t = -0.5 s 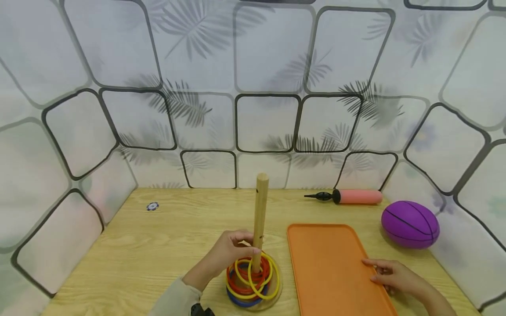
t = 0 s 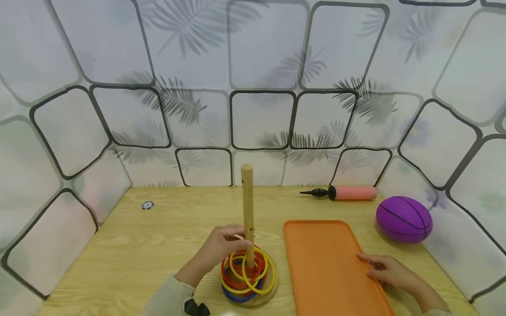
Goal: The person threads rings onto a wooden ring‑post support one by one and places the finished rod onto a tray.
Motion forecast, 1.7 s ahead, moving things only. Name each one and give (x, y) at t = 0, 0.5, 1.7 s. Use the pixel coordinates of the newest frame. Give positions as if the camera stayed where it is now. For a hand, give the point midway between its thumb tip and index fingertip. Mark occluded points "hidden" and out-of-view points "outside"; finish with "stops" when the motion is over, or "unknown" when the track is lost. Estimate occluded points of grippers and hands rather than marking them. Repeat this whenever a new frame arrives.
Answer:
wooden ring post with colored rings: (250, 260) (241, 248) (267, 252)
orange plastic tray: (331, 271) (310, 272) (269, 269)
left hand: (253, 239) (245, 224) (274, 227)
right hand: (358, 263) (338, 262) (296, 257)

